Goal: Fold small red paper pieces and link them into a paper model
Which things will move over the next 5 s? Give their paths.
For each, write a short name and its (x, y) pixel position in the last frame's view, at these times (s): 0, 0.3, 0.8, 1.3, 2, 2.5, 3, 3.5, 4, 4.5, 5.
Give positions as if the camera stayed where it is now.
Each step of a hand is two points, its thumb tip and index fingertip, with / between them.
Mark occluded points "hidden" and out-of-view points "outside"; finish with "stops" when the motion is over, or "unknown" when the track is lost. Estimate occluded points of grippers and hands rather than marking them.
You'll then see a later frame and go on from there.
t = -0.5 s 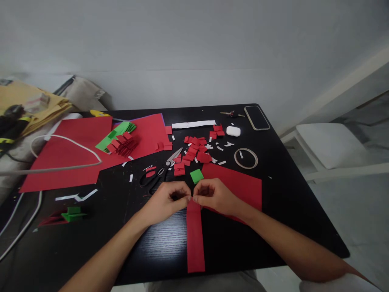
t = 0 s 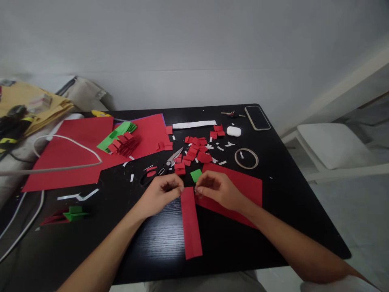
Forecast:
long red paper strip: (191, 221) (194, 220) (194, 176) (194, 178) (193, 184) (194, 196) (194, 183) (195, 194) (194, 194) (195, 198) (198, 198)
left hand: (183, 187)/(181, 192) (185, 186)/(182, 191) (186, 184)/(189, 180) (191, 187)/(190, 179) (190, 186)/(191, 178) (187, 186)/(190, 188) (189, 185)/(188, 179) (186, 185)/(190, 183) (187, 186)/(189, 183) (186, 188)/(189, 190) (187, 187)/(190, 189)
right hand: (197, 191)/(197, 186) (196, 203)/(190, 192) (195, 189)/(197, 182) (193, 191)/(193, 181) (194, 186)/(195, 187) (196, 186)/(195, 182) (194, 189)/(195, 182) (198, 184)/(197, 182) stops

